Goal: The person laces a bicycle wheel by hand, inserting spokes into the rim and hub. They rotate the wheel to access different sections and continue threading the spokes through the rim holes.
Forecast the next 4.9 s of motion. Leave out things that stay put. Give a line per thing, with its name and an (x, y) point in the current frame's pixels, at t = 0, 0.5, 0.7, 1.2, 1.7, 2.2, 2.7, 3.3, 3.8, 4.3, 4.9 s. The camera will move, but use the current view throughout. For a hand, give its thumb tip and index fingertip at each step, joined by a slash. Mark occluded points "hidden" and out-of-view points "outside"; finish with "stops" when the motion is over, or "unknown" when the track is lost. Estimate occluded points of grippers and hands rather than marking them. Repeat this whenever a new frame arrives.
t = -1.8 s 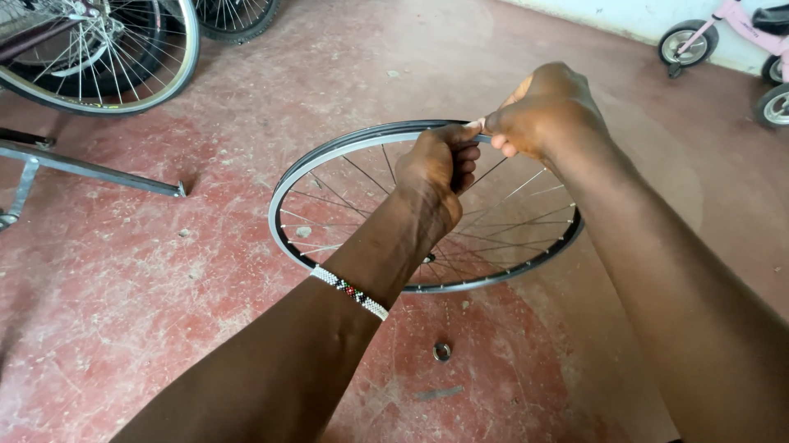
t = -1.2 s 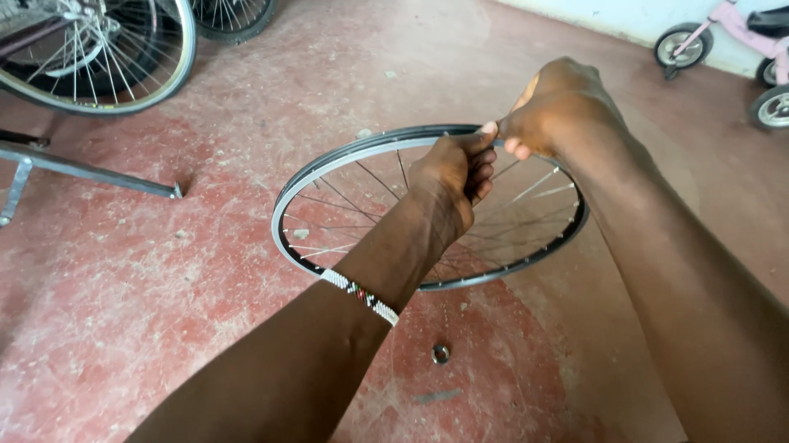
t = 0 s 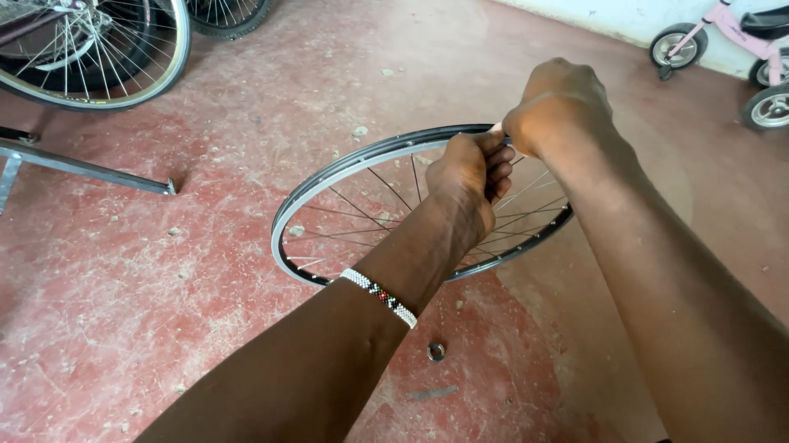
spoked bicycle wheel without tire: (425, 207) (425, 212) (424, 217) (424, 220) (422, 215) (422, 216) (422, 214) (423, 208) (435, 200) (452, 204) (452, 203)
left hand: (488, 140)/(499, 143) (478, 127)/(498, 140) (488, 129)/(505, 139) (484, 130)/(505, 138) (472, 131)/(490, 133) (476, 134)/(496, 139) (475, 132)/(494, 138) (458, 125)/(483, 133) (471, 124)/(481, 132) (471, 138)/(471, 133) (476, 136)/(470, 134)
right hand: (525, 126)/(548, 121) (518, 135)/(531, 141) (524, 129)/(550, 128) (528, 124)/(548, 121) (502, 127)/(516, 126) (507, 130)/(524, 134) (506, 132)/(518, 133) (495, 132)/(498, 120) (498, 133)/(497, 122) (491, 137)/(497, 122) (488, 136)/(496, 123)

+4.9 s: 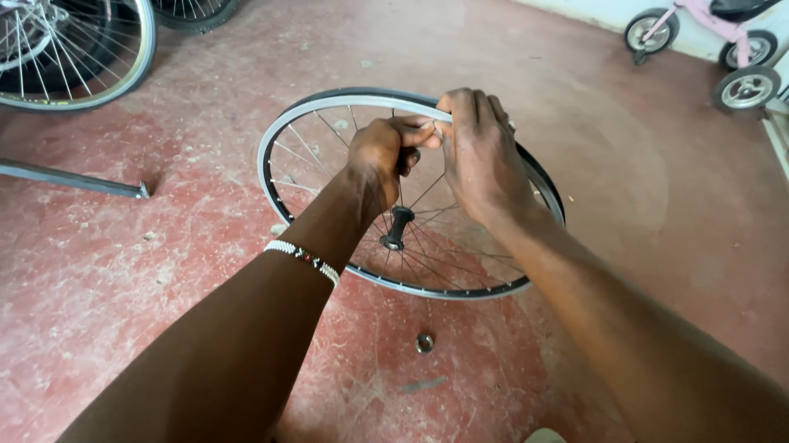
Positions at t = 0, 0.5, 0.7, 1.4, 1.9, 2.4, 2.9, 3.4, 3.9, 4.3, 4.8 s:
spoked bicycle wheel without tire: (411, 193) (410, 194) (411, 195) (409, 195) (408, 191) (392, 189) (399, 191) (402, 188) (397, 188) stops

